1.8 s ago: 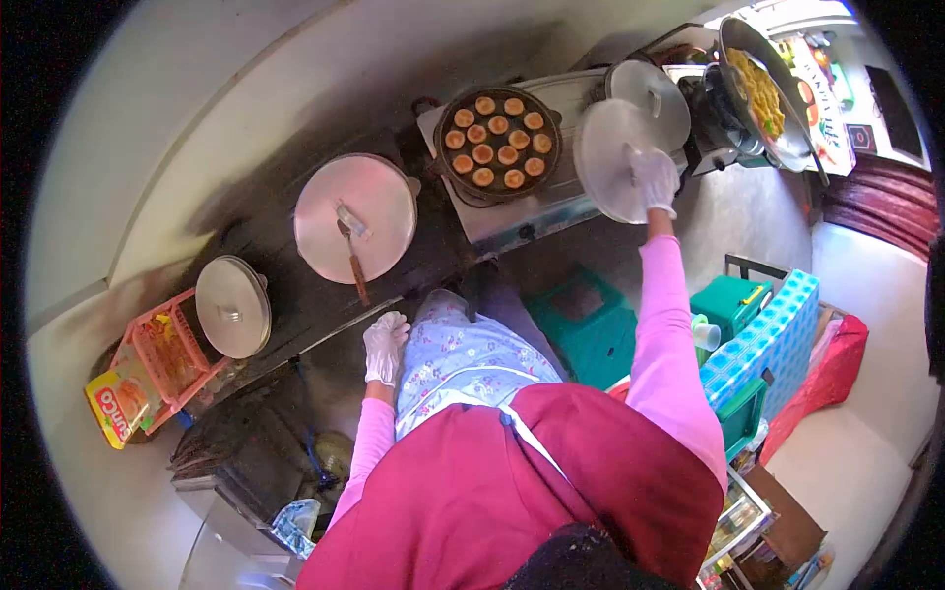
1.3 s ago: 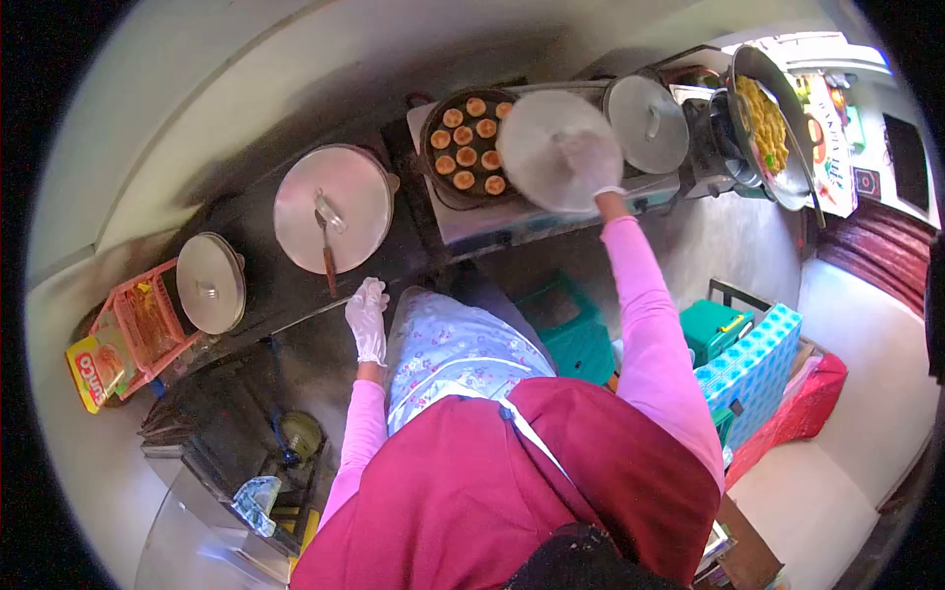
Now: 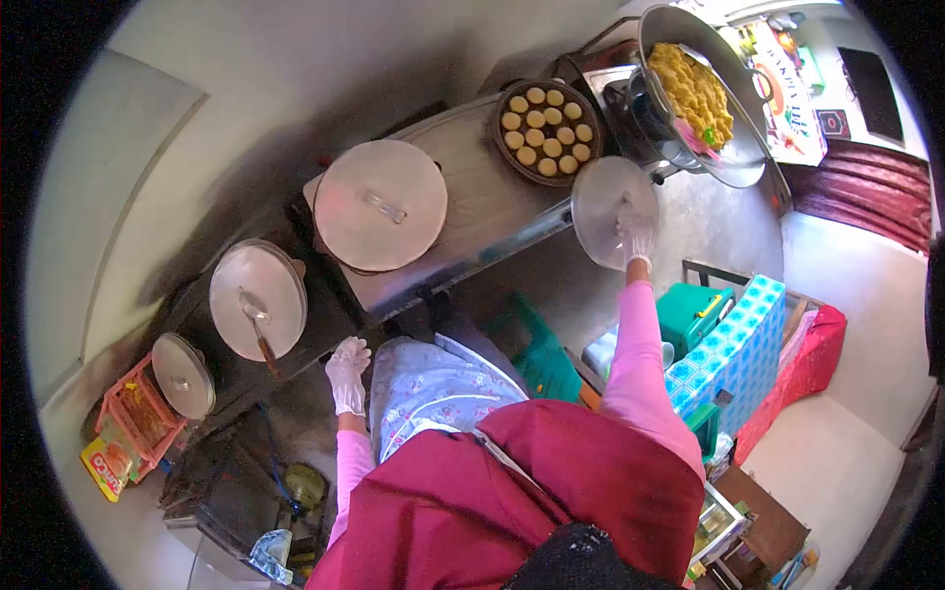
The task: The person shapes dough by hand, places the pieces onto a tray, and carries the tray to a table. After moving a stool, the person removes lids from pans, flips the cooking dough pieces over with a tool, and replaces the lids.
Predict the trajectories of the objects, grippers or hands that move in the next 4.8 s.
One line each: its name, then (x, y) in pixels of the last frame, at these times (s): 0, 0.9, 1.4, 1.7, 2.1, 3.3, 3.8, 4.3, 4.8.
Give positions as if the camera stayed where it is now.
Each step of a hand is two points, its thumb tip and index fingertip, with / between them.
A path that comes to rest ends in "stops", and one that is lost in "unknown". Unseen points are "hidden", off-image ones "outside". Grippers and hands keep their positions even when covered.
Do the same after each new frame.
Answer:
medium round aluminium lid: (616, 212) (314, 244) stops
small wooden-handled metal spatula: (260, 338) (255, 338) (268, 331) (422, 226) (587, 147) (564, 150) (565, 151) (579, 169) (590, 161)
left hand: (349, 341)/(355, 339) (279, 353)/(261, 356) (279, 352)/(272, 344) (442, 265)/(437, 251) (544, 134)/(542, 132) (530, 124)/(524, 127) (526, 144)/(522, 144) (545, 154)/(542, 153) (557, 139)/(550, 125)
right hand: (620, 217)/(618, 222) (307, 262)/(319, 249) (298, 337)/(298, 320) (443, 231)/(440, 234) (589, 149)/(582, 150) (567, 149)/(565, 147) (577, 160)/(571, 160) (585, 184)/(585, 173) (593, 180)/(593, 172)

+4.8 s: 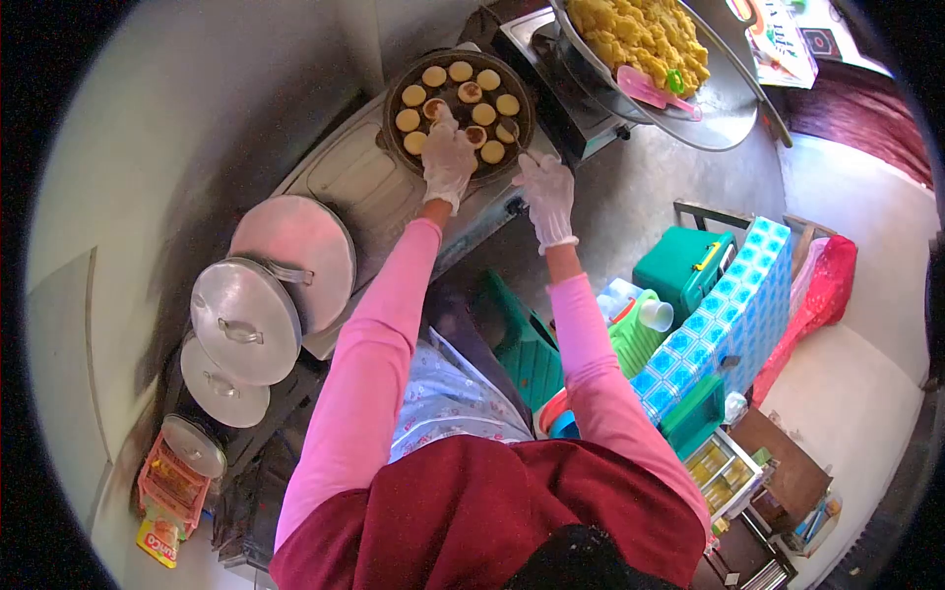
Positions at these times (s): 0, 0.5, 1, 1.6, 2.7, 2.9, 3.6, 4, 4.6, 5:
small wooden-handled metal spatula: (517, 145) (530, 147) (532, 124) (524, 103) (480, 90) (461, 94) (444, 113) (442, 132) (447, 135) (443, 153)
small round dough piece: (508, 105) (508, 105) (510, 101) (495, 86) stops
left hand: (461, 132)/(451, 114) (467, 127)/(465, 117) (497, 116)/(494, 105) (485, 90)/(469, 74) (437, 95)/(420, 81) (432, 91)/(412, 78) (416, 119)/(403, 104) (413, 143)/(382, 112) (401, 149)/(388, 128) (418, 230)/(415, 229)
right hand: (520, 173)/(519, 162) (539, 157)/(537, 154) (542, 139)/(537, 141) (526, 111)/(525, 112) (483, 104)/(483, 104) (468, 107)/(472, 113) (452, 112)/(449, 113) (445, 135)/(447, 135) (461, 147)/(458, 143) (448, 160)/(452, 155)

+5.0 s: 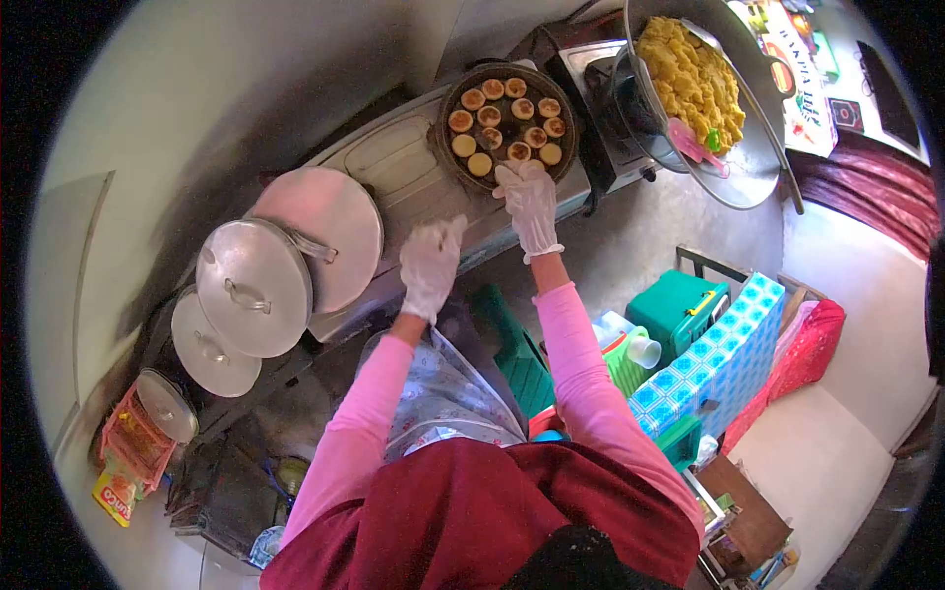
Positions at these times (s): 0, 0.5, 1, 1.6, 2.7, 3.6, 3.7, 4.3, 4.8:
small wooden-handled metal spatula: (495, 162) (501, 178) (509, 186) (539, 203) (559, 193) (573, 177) (562, 178) (526, 183) (515, 187)
small round dough piece: (527, 173) (527, 173) (527, 173) (527, 173) (548, 174) (539, 170) stops
left hand: (456, 231)/(451, 229) (417, 343)/(416, 327) (416, 342)/(415, 330) (459, 272)/(460, 250) (528, 183)/(520, 184) (537, 204)/(531, 216) (495, 277)/(489, 285) (378, 365)/(376, 363) (336, 396)/(338, 400)
right hand: (499, 170)/(501, 166) (505, 190)/(510, 182) (514, 197)/(514, 193) (542, 220)/(544, 212) (576, 213)/(571, 209) (582, 194)/(576, 194) (569, 191)/(568, 192) (537, 196)/(540, 198) (519, 211)/(525, 210)

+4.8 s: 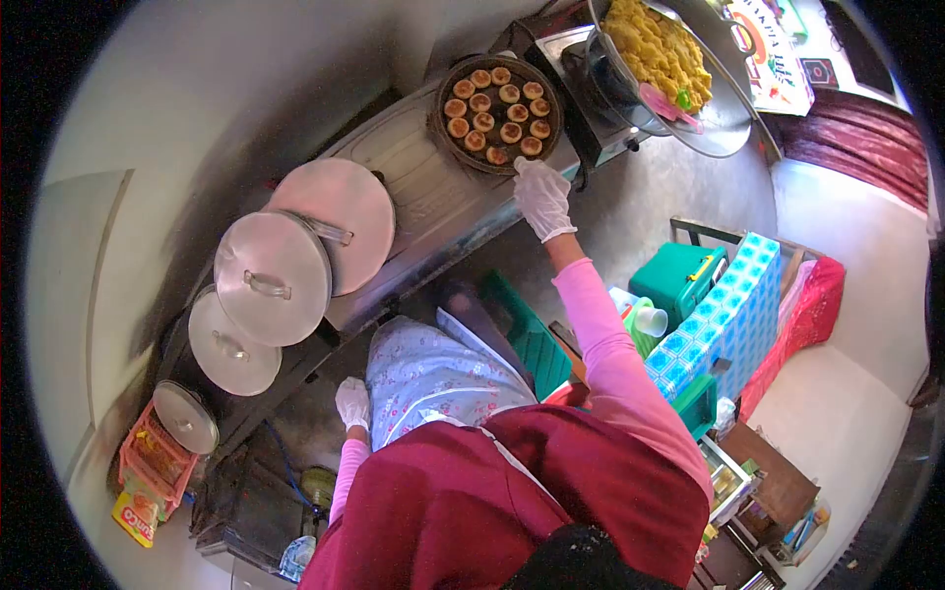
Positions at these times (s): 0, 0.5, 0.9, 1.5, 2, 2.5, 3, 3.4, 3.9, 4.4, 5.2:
small wooden-handled metal spatula: (512, 156) (503, 131) (502, 116) (510, 93) (504, 95) (499, 97) (489, 121) (499, 154) (525, 126) (510, 102) (535, 145)
left hand: (359, 381)/(360, 386) (355, 378)/(358, 381) (361, 359)/(364, 360) (370, 369)/(367, 370) (370, 371)/(373, 372) (368, 366)/(368, 367) (375, 369)/(375, 371) (369, 363)/(371, 365) (351, 366)/(357, 365) (356, 376)/(358, 376) (363, 379)/(361, 375)
right hand: (518, 177)/(523, 175) (504, 144)/(512, 137) (504, 126)/(511, 130) (517, 102)/(520, 96) (508, 109)/(509, 104) (501, 111)/(505, 103) (494, 132)/(500, 129) (505, 157)/(509, 153) (527, 129)/(532, 129) (510, 108)/(517, 106) (539, 151)/(544, 148)

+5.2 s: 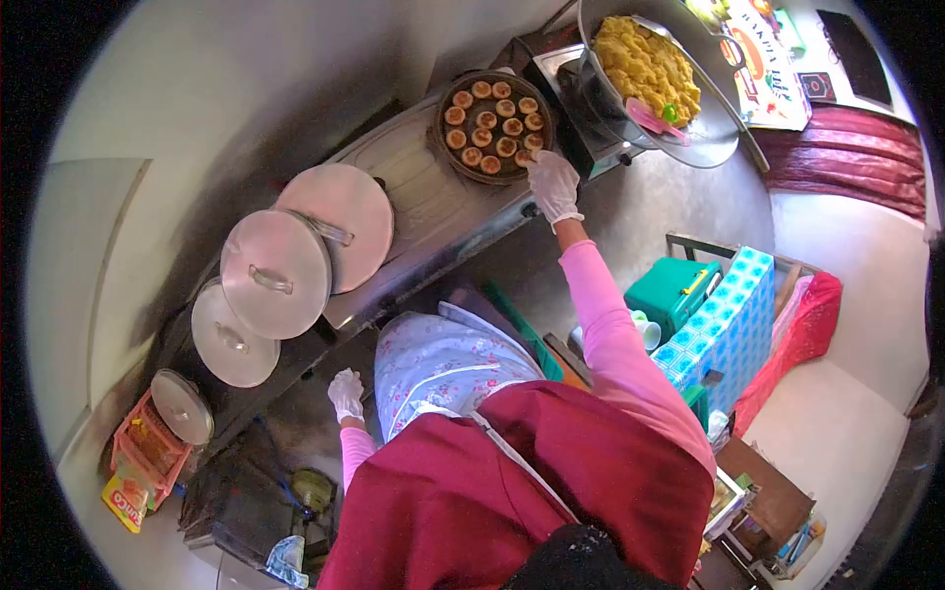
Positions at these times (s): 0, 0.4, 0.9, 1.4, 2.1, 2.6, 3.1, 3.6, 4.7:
small wooden-handled metal spatula: (527, 156) (532, 142) (530, 120) (511, 130) (512, 107) (490, 109) (553, 145) (538, 156) (525, 119)
left hand: (357, 378)/(356, 374) (349, 369)/(354, 371) (362, 372)/(364, 369) (365, 368)/(372, 369) (365, 365)/(372, 368) (360, 369)/(369, 364) (371, 371)/(376, 375) (354, 363)/(363, 362) (366, 367)/(370, 367)
right hand: (530, 162)/(535, 159) (541, 143)/(542, 149) (533, 125)/(535, 127) (513, 138)/(518, 132) (515, 109)/(517, 108) (493, 115)/(497, 112) (558, 152)/(559, 149) (545, 163)/(550, 164) (531, 124)/(535, 127)

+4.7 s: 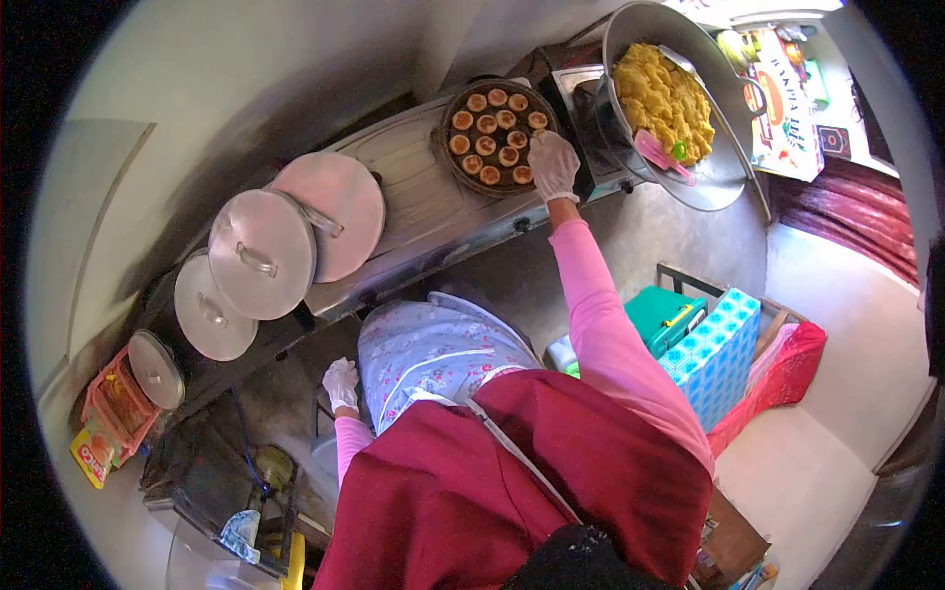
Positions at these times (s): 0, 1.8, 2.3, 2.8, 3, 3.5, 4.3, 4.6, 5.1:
large round aluminium lid: (323, 218) (323, 218) (323, 218) (323, 218) (318, 219) (409, 183) (386, 201) stops
medium round aluminium lid: (261, 254) (266, 257) (502, 137) stops
small wooden-handled metal spatula: (532, 136) (241, 281) (498, 117) (416, 154) (302, 224) (403, 165) (329, 223) (311, 241) (299, 234)
small browned dough piece: hidden hidden hidden hidden hidden (304, 212) (304, 212) (279, 216) (277, 219)
left hand: (340, 357)/(344, 357) (294, 422)/(299, 427) (312, 424)/(314, 425) (315, 424)/(317, 425) (301, 415)/(303, 415) (277, 430)/(280, 429) (267, 421)/(273, 420) (266, 427)/(270, 429) (260, 423)/(263, 425)
right hand: (536, 142)/(540, 145) (273, 289)/(269, 277) (498, 138)/(514, 144) (417, 172)/(427, 164) (320, 232)/(325, 216) (412, 184)/(429, 183) (334, 234)/(339, 235) (317, 250)/(319, 241) (299, 247)/(306, 235)

